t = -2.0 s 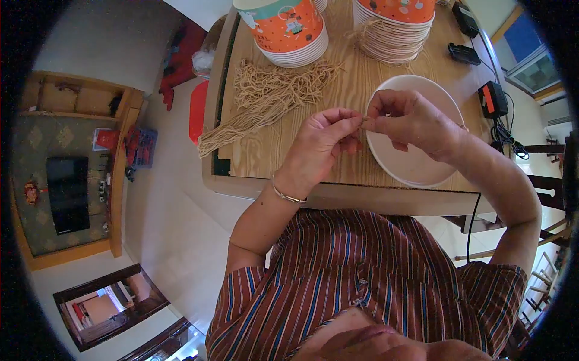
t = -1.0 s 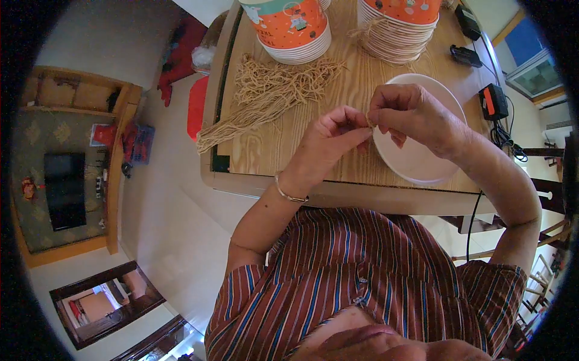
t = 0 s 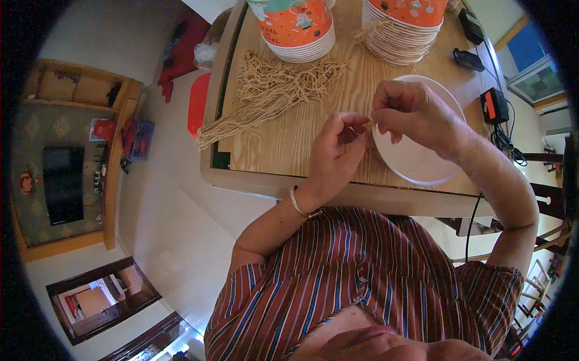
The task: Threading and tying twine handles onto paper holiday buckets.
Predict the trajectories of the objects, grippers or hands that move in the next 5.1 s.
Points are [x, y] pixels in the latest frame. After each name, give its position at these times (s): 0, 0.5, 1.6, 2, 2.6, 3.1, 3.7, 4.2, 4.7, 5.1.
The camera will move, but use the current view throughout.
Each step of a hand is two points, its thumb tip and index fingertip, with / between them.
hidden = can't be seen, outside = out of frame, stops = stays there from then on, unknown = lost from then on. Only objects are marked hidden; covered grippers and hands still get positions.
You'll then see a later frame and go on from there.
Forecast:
piece of tan twine: [371, 121] [371, 125] [370, 123] [370, 127] [374, 129] [377, 127] [381, 131] [386, 127] [377, 136] [385, 120]
left hand: [365, 136]/[362, 125] [367, 136]/[366, 128] [367, 131]/[359, 110] [367, 137]/[361, 106] [371, 138]/[367, 108] [375, 137]/[376, 123] [380, 141]/[375, 136] [367, 134]/[368, 132] [370, 135]/[377, 126] [382, 134]/[376, 123]
right hand: [377, 119]/[380, 120] [376, 120]/[380, 124] [376, 121]/[384, 123] [376, 128]/[384, 127] [380, 120]/[388, 114] [375, 121]/[386, 117] [381, 122]/[375, 105] [394, 112]/[388, 103] [375, 132]/[370, 125] [386, 106]/[384, 96]

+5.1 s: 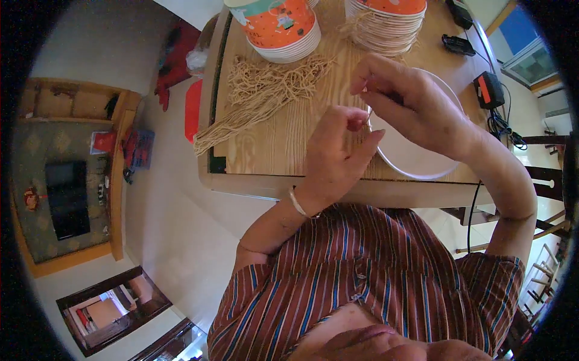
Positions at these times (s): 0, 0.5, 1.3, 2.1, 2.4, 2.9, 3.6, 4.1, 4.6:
orange and green paper bucket: [417, 125] [405, 123] [404, 128] [402, 131] [403, 125] [409, 125] [407, 120] [419, 113] hidden
piece of tan twine: [369, 114] [396, 83] [381, 72] [373, 78] [455, 132] [460, 133] [458, 120] hidden hidden
left hand: [369, 128]/[362, 118] [353, 117]/[346, 114] [353, 113]/[351, 97] [349, 110]/[346, 106] [352, 113]/[346, 96] [354, 112]/[351, 97] [354, 111]/[348, 112] [368, 100]/[361, 104] unknown
right hand: [368, 99]/[364, 89] [428, 71]/[425, 63] [408, 81]/[402, 81] [450, 140]/[455, 148] [458, 140]/[456, 141] [450, 134]/[464, 128] [461, 104]/[463, 103] [466, 121]/[468, 123] unknown

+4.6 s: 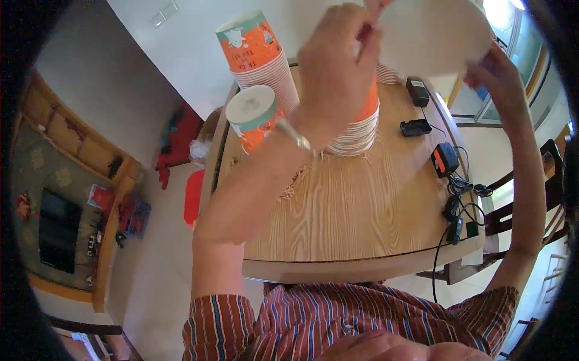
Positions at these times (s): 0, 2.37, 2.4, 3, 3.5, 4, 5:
orange and green paper bucket: [432, 32] [349, 81] stops
left hand: [379, 33]/[371, 23] [326, 117]/[326, 107] [326, 117]/[326, 108] [327, 123]/[330, 116] [326, 126]/[329, 117] [327, 126]/[330, 118] [311, 180]/[312, 173]
right hand: [470, 57]/[469, 50] [377, 74]/[368, 74] [377, 74]/[369, 73] [376, 78]/[369, 76] [375, 80]/[367, 76] [376, 82]/[369, 75] [362, 189]/[362, 192]

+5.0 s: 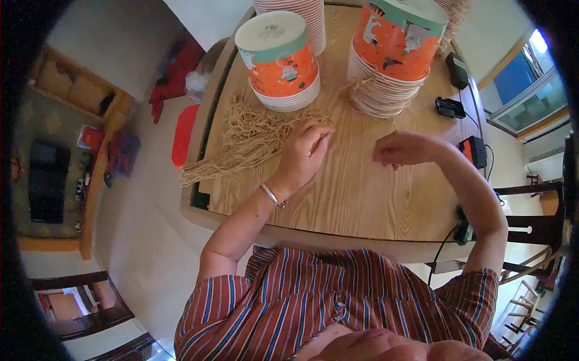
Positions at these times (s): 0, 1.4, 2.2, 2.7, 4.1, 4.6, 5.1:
left hand: [325, 137]/[329, 130] [375, 104]/[348, 52] [377, 104]/[350, 45] [377, 104]/[351, 51] [385, 103]/[355, 50] [386, 104]/[359, 50] [390, 104]/[363, 51]
right hand: [381, 160]/[379, 163] [438, 68]/[432, 74] [433, 74]/[427, 78] [434, 66]/[427, 73] [433, 57]/[430, 71] [434, 61]/[427, 73] [436, 65]/[427, 77]

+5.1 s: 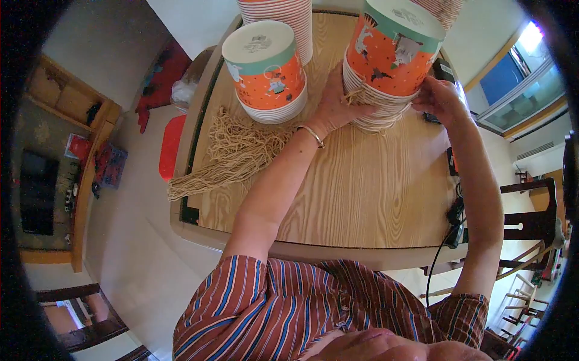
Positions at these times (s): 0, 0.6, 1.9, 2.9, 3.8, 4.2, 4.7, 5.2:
orange and green paper bucket: [264, 68] [264, 68] [264, 68] [264, 68] [266, 69] [257, 65] [249, 33] [185, 101]
left hand: [377, 112]/[350, 60] [370, 101]/[348, 75] [345, 88]/[334, 77] [329, 127]/[332, 116] [281, 61]/[253, 20] [264, 51]/[237, 9] [253, 20]/outside [103, 126]/[130, 86]
right hand: [422, 72]/[414, 84] [423, 84]/[419, 102] [383, 122]/[387, 117] [345, 160]/[351, 153] [294, 133]/[293, 111] [295, 129]/[298, 105] [297, 125]/[302, 110] [311, 123]/[312, 116]

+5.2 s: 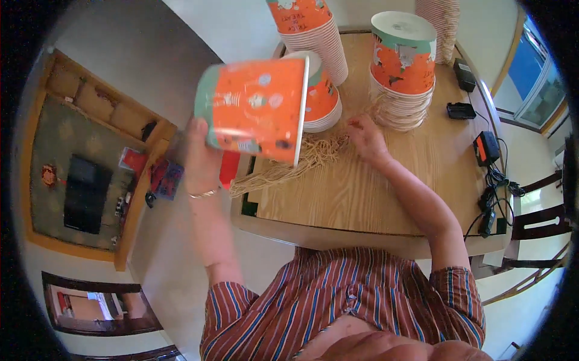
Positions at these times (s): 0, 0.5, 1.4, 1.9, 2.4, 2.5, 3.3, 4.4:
orange and green paper bucket: [253, 108] [317, 170] [380, 201] [370, 202] stops
piece of tan twine: hidden hidden hidden [306, 154] [304, 148] [308, 144] [399, 135] [377, 134]
left hand: [195, 118]/[210, 97] [256, 171]/[285, 151] [295, 186]/[295, 182] [306, 163]/[306, 155] [300, 151]/[300, 145] [302, 146]/[303, 140] [381, 148]/[388, 136] [376, 129]/[366, 142]
right hand: [350, 129]/[350, 124] [350, 133]/[343, 120] [400, 161]/[398, 158] [394, 153]/[395, 149] [404, 141]/[399, 137] [402, 139]/[396, 135] [415, 120]/[392, 122] [383, 144]/[379, 139]

